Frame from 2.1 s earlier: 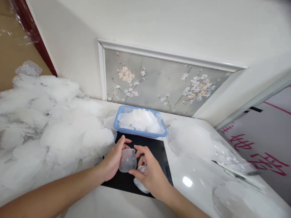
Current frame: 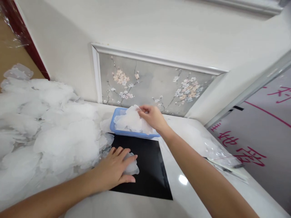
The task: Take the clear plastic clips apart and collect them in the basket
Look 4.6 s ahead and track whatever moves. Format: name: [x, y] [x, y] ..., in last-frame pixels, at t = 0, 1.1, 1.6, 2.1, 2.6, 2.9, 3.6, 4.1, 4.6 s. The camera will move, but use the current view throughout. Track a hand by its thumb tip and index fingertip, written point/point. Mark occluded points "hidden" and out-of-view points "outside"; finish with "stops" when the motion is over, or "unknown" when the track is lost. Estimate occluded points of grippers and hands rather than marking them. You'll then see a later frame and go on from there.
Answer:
stack of clear plastic clips: [129, 165] [125, 155] [119, 153] [119, 153] [119, 154] [119, 157] [116, 160] [115, 160] [115, 163]
bunch of clear plastic clips: hidden hidden [145, 152] [148, 151] [149, 149] [161, 157] [158, 161] [159, 162] [164, 173]
left hand: [135, 175]/[138, 158] [130, 151]/[127, 147] [128, 145]/[125, 143] [123, 144]/[128, 143] [122, 145]/[132, 142] [124, 146]/[133, 144] [124, 147]/[134, 142] [122, 144]/[132, 137] [124, 149]/[135, 142]
right hand: [138, 113]/[135, 113] [132, 151]/[134, 142] [152, 147]/[150, 145] [150, 149]/[151, 150] [157, 141]/[151, 143] [154, 147]/[151, 147] [148, 149]/[152, 151] [153, 144]/[152, 145] [147, 149]/[140, 154]

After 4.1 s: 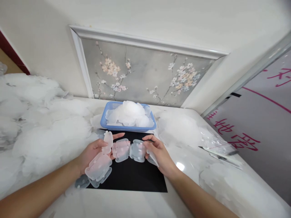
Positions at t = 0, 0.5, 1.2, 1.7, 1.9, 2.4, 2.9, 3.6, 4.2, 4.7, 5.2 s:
stack of clear plastic clips: [104, 160] [102, 164] [103, 164] [103, 167] [103, 169] [99, 175] [101, 173] [119, 159] [119, 156] [118, 151] hidden
bunch of clear plastic clips: [151, 157] [155, 169] [151, 167] [147, 170] [147, 173] [148, 168] [151, 166] [153, 176] [150, 168] [151, 165] [152, 175]
left hand: [109, 143]/[123, 134] [111, 148]/[126, 138] [115, 138]/[119, 134] [112, 133]/[126, 136] [115, 137]/[131, 139] [101, 172]/[122, 158] [100, 173]/[111, 171] [122, 143]/[123, 148] [121, 150]/[122, 141] [119, 143]/[118, 137] [110, 146]/[116, 139]
right hand: [144, 140]/[144, 140] [137, 146]/[131, 151] [139, 147]/[137, 137] [132, 153]/[136, 148] [128, 158]/[127, 150] [134, 150]/[136, 141] [139, 143]/[143, 157] [133, 157]/[126, 148] [137, 152]/[144, 147] [142, 149]/[141, 141] [132, 154]/[138, 157]

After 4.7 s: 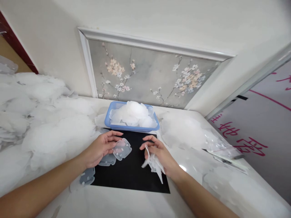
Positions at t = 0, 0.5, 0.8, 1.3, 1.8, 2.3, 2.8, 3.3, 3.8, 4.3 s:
bunch of clear plastic clips: [154, 164] [155, 175] [154, 171] [156, 169] [151, 175] [153, 168] [151, 160] [158, 173] [155, 172] [154, 171]
clear plastic clip: [107, 159] [107, 159] [107, 157] [120, 149] [131, 160] [134, 150] [144, 153] hidden hidden hidden
clear plastic clip: [87, 176] [87, 176] [87, 176] [87, 176] [87, 176] [81, 181] [113, 163] [125, 150] [134, 154] [133, 153]
left hand: [123, 142]/[122, 136] [114, 144]/[120, 138] [107, 152]/[116, 145] [120, 139]/[118, 142] [119, 159]/[127, 155] [81, 174]/[93, 177] [113, 159]/[109, 158] [121, 152]/[126, 141] [96, 139]/[103, 137] [100, 142]/[102, 137]
right hand: [145, 148]/[144, 140] [136, 152]/[141, 156] [140, 146]/[141, 144] [145, 143]/[142, 150] [140, 159]/[136, 160] [146, 152]/[140, 156] [145, 150]/[159, 151] [147, 156]/[134, 142] [138, 151]/[143, 152] [140, 148]/[140, 144]

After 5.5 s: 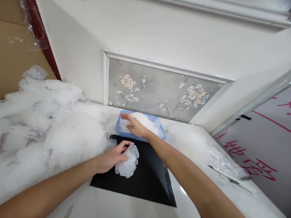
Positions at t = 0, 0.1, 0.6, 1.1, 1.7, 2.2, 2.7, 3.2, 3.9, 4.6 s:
stack of clear plastic clips: [127, 161] [127, 162] [132, 164] [132, 164] [133, 161] [130, 163] [130, 161] [131, 158] [134, 157] [131, 162]
bunch of clear plastic clips: hidden hidden hidden hidden hidden [150, 152] [150, 153] [151, 155] [154, 163] [168, 174]
left hand: [132, 160]/[133, 147] [130, 164]/[133, 146] [134, 166]/[133, 150] [134, 166]/[133, 142] [135, 163]/[136, 153] [133, 160]/[136, 149] [131, 156]/[136, 152] [135, 159]/[136, 144] [135, 159]/[138, 144] [128, 161]/[135, 145]
right hand: [126, 126]/[120, 115] [123, 126]/[120, 115] [140, 132]/[140, 127] [140, 134]/[138, 134] [150, 139]/[145, 137] [154, 150]/[152, 149] [156, 151]/[153, 150] [155, 156]/[155, 155] [155, 157]/[154, 148] [156, 149]/[155, 158]

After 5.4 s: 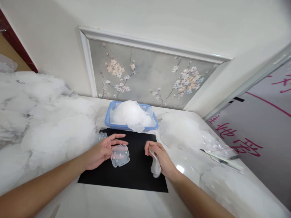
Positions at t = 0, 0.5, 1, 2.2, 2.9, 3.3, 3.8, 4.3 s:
stack of clear plastic clips: [120, 156] [126, 155] [134, 158] hidden hidden hidden hidden hidden
bunch of clear plastic clips: [156, 165] [146, 169] [152, 169] [152, 164] [151, 168] [153, 163] [155, 168] [151, 171]
small stack of clear plastic clips: [101, 138] [101, 138] [101, 138] [125, 154] [127, 153] [121, 155] [124, 150] [136, 158]
left hand: [115, 156]/[124, 137] [130, 160]/[130, 141] [119, 165]/[136, 152] [120, 152]/[125, 147] [119, 152]/[124, 139] [121, 148]/[124, 144] [123, 145]/[122, 141] [91, 147]/[104, 142]
right hand: [145, 143]/[147, 154] [132, 149]/[137, 153] [139, 145]/[144, 153] [138, 150]/[143, 147] [136, 152]/[135, 151] [143, 146]/[145, 151] [144, 144]/[149, 150] [137, 153]/[140, 149]

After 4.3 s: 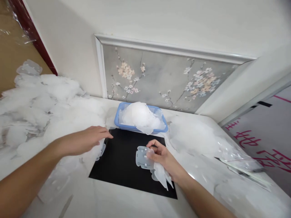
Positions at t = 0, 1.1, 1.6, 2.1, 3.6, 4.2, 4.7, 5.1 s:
bunch of clear plastic clips: [160, 173] [159, 165] [155, 170] [162, 169] [159, 172] [160, 172] [154, 177] [156, 174]
stack of clear plastic clips: [98, 148] [122, 154] [124, 162] [120, 157] [119, 163] [118, 162] [120, 167] [121, 167]
left hand: [102, 143]/[114, 140] [131, 146]/[129, 140] [136, 156]/[134, 149] [131, 146]/[131, 143] [132, 149]/[130, 153] [132, 146]/[127, 153] [134, 151]/[127, 158] [133, 144]/[120, 155]
right hand: [147, 153]/[149, 149] [150, 148]/[151, 141] [139, 149]/[142, 152] [149, 144]/[150, 144] [144, 152]/[144, 152] [145, 148]/[146, 154] [139, 154]/[142, 159] [142, 150]/[144, 154]

